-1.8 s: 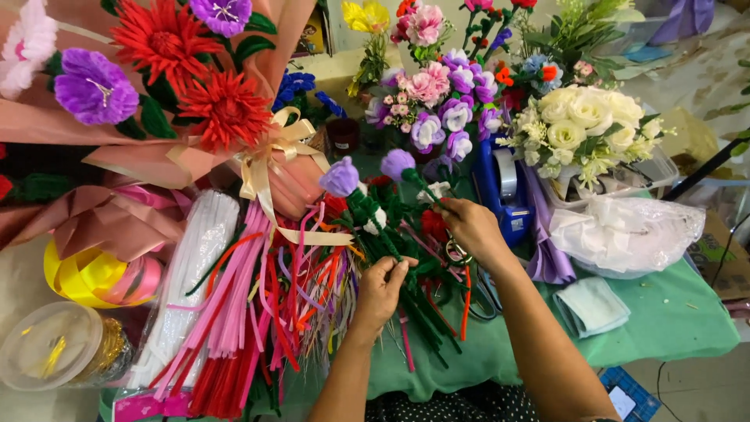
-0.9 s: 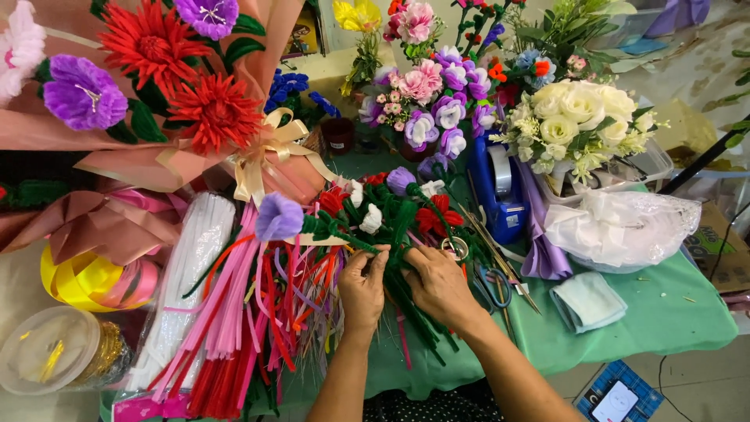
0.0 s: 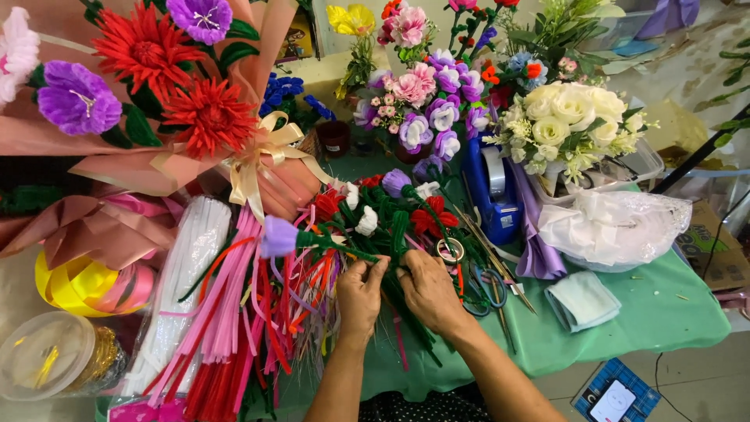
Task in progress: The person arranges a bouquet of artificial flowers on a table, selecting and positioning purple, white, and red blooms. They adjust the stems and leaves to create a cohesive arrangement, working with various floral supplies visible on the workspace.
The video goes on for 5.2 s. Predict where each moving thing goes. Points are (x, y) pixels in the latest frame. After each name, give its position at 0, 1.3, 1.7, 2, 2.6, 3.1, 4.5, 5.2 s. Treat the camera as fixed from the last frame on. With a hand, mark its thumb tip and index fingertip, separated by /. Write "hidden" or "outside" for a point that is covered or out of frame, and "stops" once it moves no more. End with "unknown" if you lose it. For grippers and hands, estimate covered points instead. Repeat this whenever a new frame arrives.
purple pipe-cleaner tulip with long green leaves: (332, 245) (327, 255) (329, 257) (331, 264) (344, 266) (362, 272) (404, 221) (364, 219)
left hand: (381, 262)/(387, 260) (381, 259)/(386, 256) (391, 263)/(396, 264) (389, 261)/(394, 263) (397, 257)/(403, 257) (388, 247)/(397, 246) (407, 283)/(408, 278) (385, 274)/(394, 268)
right hand: (399, 275)/(404, 273) (422, 270)/(417, 264) (412, 269)/(416, 273) (403, 280)/(409, 290) (410, 267)/(414, 280) (404, 266)/(407, 268) unknown

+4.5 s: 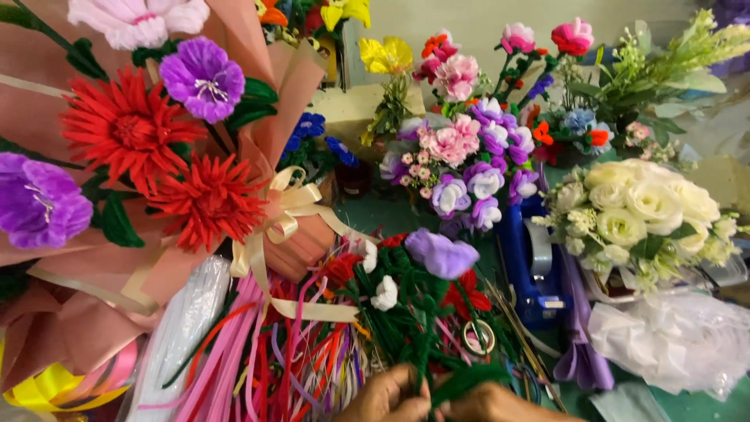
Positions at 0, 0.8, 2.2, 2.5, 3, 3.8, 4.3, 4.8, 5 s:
purple pipe-cleaner tulip with long green leaves: (428, 316) (380, 300) (411, 291) (435, 301) (433, 297) (424, 305) (425, 299) (417, 301) (416, 301)
left hand: (427, 403)/(429, 396) (400, 375)/(410, 363) (412, 366)/(409, 332) (410, 360)/(406, 346) (400, 358)/(399, 355) (397, 369)/(405, 362) (392, 364)/(400, 366) (402, 380)/(406, 383) (405, 386)/(411, 387)

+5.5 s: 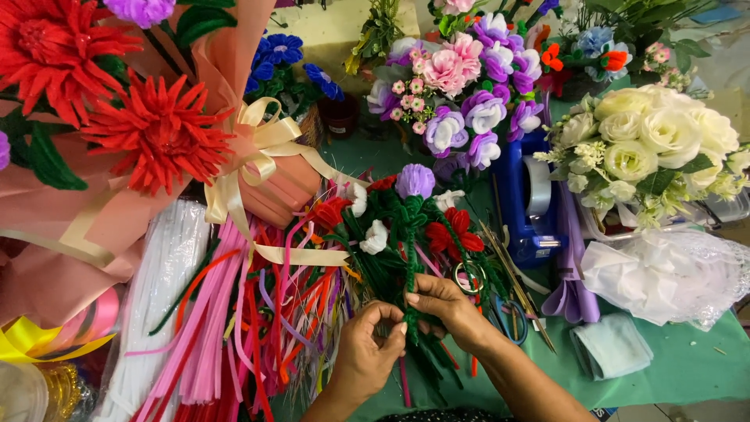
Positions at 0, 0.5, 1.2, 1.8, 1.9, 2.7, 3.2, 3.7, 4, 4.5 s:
purple pipe-cleaner tulip with long green leaves: (411, 243) (409, 240) (381, 248) (362, 254) (362, 252) (360, 251) (372, 249) (348, 254) (356, 247) (359, 252)
left hand: (404, 325)/(402, 322) (397, 322)/(396, 314) (391, 300)/(400, 296) (402, 292)/(394, 301) (401, 291)/(393, 302) (400, 288)/(390, 298) (404, 292)/(398, 294) (398, 283)/(395, 284) (398, 282)/(397, 284) (393, 283)/(403, 293)
right hand: (407, 298)/(414, 306) (403, 297)/(426, 308) (404, 309)/(391, 262) (415, 318)/(413, 316) (415, 320)/(415, 324) (412, 319)/(429, 299) (420, 288)/(409, 283) (430, 298)/(424, 289) (418, 300)/(409, 282) (406, 311)/(404, 314)

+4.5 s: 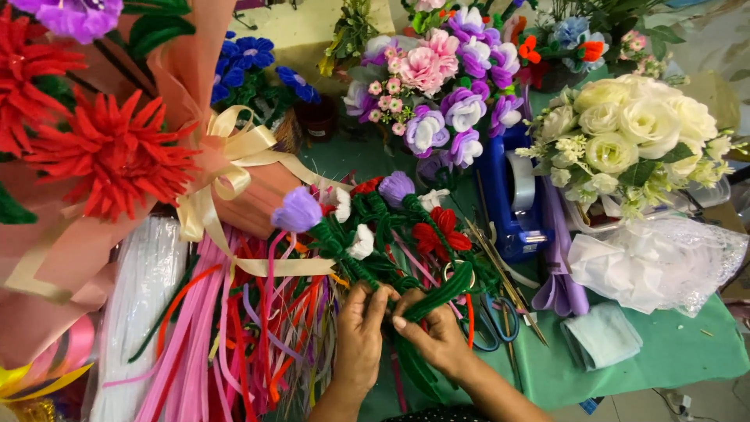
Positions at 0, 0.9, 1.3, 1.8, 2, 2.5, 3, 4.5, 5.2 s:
purple pipe-cleaner tulip with long green leaves: (345, 260) (370, 266) (361, 259) (360, 262) (350, 255) (294, 275) (292, 294) (326, 290) (434, 292)
left hand: (382, 290)/(393, 298) (402, 302)/(412, 319) (396, 296)/(402, 311) (387, 299)/(393, 317) (383, 293)/(390, 308) (339, 287)/(350, 287) (349, 291)/(363, 290) (390, 315)/(392, 307) (405, 336)/(408, 329)
right hand: (396, 319)/(394, 322) (415, 345)/(418, 349) (416, 334)/(408, 332) (407, 351)/(403, 351) (407, 340)/(398, 328) (503, 286)/(505, 277) (490, 294)/(495, 292) (406, 332)/(423, 344) (411, 311)/(402, 303)

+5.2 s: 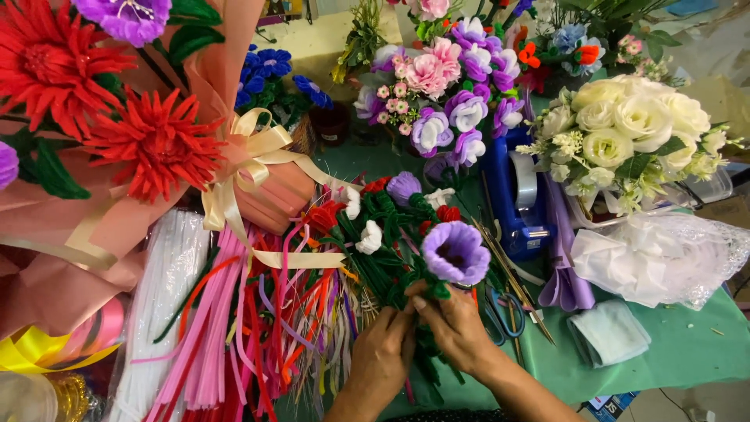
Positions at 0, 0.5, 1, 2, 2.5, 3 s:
purple pipe-cleaner tulip with long green leaves: (439, 285) (440, 291) (432, 324) (420, 216) (422, 220) (434, 218)
left hand: (412, 328)/(415, 322) (418, 332)/(421, 325) (421, 336)/(423, 321) (396, 313)/(402, 308) (400, 319)/(403, 309) (403, 320)/(400, 302)
right hand: (416, 301)/(408, 293) (426, 298)/(413, 296) (432, 317)/(412, 305) (408, 250)/(400, 250) (408, 270)/(409, 278) (407, 269)/(408, 273)

